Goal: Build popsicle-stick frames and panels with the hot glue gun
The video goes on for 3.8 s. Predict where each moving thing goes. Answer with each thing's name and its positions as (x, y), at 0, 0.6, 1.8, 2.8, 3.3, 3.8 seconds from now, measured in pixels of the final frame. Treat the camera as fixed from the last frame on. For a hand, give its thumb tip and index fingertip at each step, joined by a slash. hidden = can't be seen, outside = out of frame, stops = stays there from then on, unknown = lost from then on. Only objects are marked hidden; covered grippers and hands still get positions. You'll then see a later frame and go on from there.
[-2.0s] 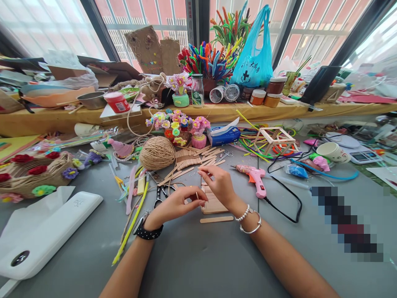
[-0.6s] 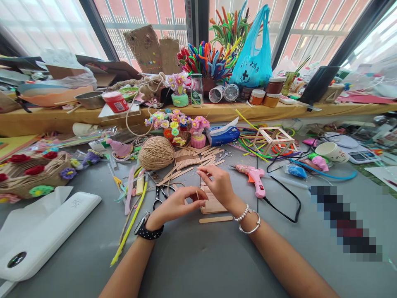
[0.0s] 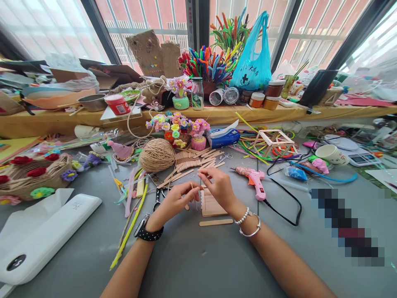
black power plug with cord: hidden hidden hidden outside (366, 122) (327, 127)
left hand: (199, 189)/(200, 196) (190, 183)/(194, 173) (176, 178)/(179, 176) (251, 153)/(243, 152) (289, 161)/(277, 158) (284, 160)/(273, 158)
right hand: (201, 175)/(197, 173) (193, 181)/(189, 180) (300, 165)/(298, 165) outside (382, 107)/(374, 108) (328, 127)/(327, 125)

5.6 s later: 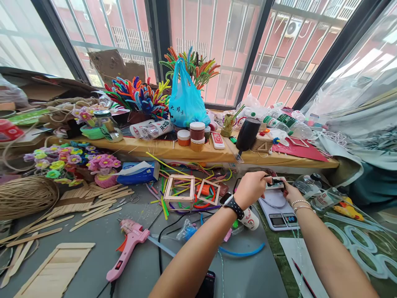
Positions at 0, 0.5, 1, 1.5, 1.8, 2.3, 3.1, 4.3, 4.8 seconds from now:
left hand: (268, 177)/(271, 186) (266, 180)/(268, 188) (267, 181)/(269, 190) (248, 175)/(255, 166) (171, 201)/(192, 192) outside (11, 254)/(30, 248) (38, 273)/(66, 254) (32, 272)/(58, 261)

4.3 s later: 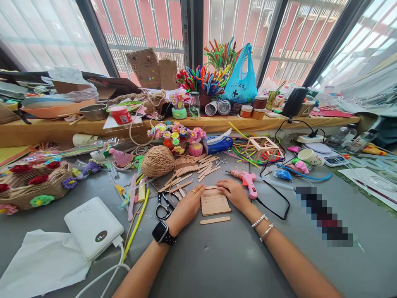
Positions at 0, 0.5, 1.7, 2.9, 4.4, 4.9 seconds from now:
wooden popsicle stick: (225, 199) (225, 199) (224, 177) (222, 178) hidden hidden
wooden popsicle stick: (202, 202) (202, 202) (194, 189) (196, 183) hidden hidden
left hand: (196, 200)/(207, 188) (194, 198)/(205, 191) (195, 197)/(201, 193) (197, 199)/(201, 180) (196, 198)/(202, 184) (197, 200)/(203, 185)
right hand: (219, 188)/(215, 186) (219, 188)/(216, 187) (228, 182)/(221, 177) (227, 189)/(220, 182) (215, 180)/(214, 182) (225, 187)/(215, 180)

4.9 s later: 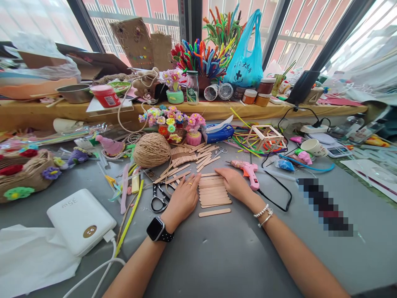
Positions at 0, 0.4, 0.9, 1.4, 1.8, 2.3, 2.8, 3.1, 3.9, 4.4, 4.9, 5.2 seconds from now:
left hand: (194, 191)/(201, 176) (195, 190)/(201, 175) (194, 190)/(201, 176) (195, 190)/(201, 176) (195, 190)/(201, 176) (195, 191)/(202, 177) (195, 190)/(202, 177) (196, 191)/(202, 177) (223, 204)/(219, 180) (222, 201)/(219, 180) unknown
right hand: (224, 177)/(214, 170) (225, 180)/(216, 173) (224, 180)/(216, 175) (223, 180)/(216, 175) (220, 186)/(216, 180) (217, 203)/(216, 205) (220, 202)/(218, 205) (219, 202)/(219, 206) (238, 188)/(234, 182) (241, 189)/(240, 193) (248, 185)/(246, 185) (254, 183)/(248, 178)

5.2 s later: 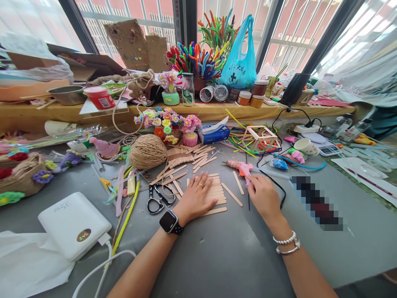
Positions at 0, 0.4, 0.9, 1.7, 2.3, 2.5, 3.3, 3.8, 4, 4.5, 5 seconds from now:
left hand: (218, 200)/(213, 180) (216, 199)/(211, 178) (216, 199)/(211, 179) (211, 193)/(211, 178) (217, 201)/(211, 179) (217, 200)/(211, 179) (216, 199)/(210, 179) (203, 184)/(200, 171) (193, 176)/(193, 165) (188, 175)/(193, 167) (188, 176)/(193, 166)
right hand: (249, 183)/(244, 178) (232, 193)/(224, 185) (226, 192)/(220, 184) (219, 208)/(217, 209) (221, 206)/(218, 205) (221, 206)/(217, 199) (222, 204)/(217, 187) (231, 173)/(219, 167) (227, 170)/(218, 165) stops

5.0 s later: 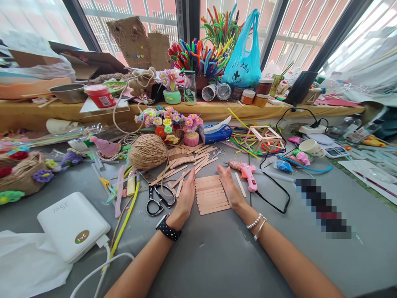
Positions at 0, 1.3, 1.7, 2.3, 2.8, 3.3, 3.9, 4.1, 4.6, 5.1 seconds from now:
wooden popsicle stick: (228, 189) (228, 189) (228, 189) (228, 189) (234, 195) (234, 191) (228, 182) (222, 182) (219, 182) (220, 186)
wooden popsicle stick: (181, 185) (181, 185) (181, 185) (181, 185) (181, 184) (181, 180) (197, 182) (198, 186) (197, 185) (197, 190)
left hand: (188, 177)/(194, 167) (188, 186)/(191, 179) (190, 193)/(191, 182) (199, 195)/(196, 177) (177, 194)/(177, 193) (175, 188)/(174, 193) (195, 198)/(202, 195) (197, 203)/(204, 201) (199, 205)/(205, 198) (204, 197)/(199, 179)
right hand: (229, 169)/(218, 164) (237, 172)/(221, 167) (237, 173)/(222, 168) (231, 181)/(232, 167) (241, 199)/(243, 202) (251, 199)/(243, 202) (232, 186)/(228, 186) (230, 191)/(220, 185) (222, 196)/(218, 190) (218, 192)/(215, 175)

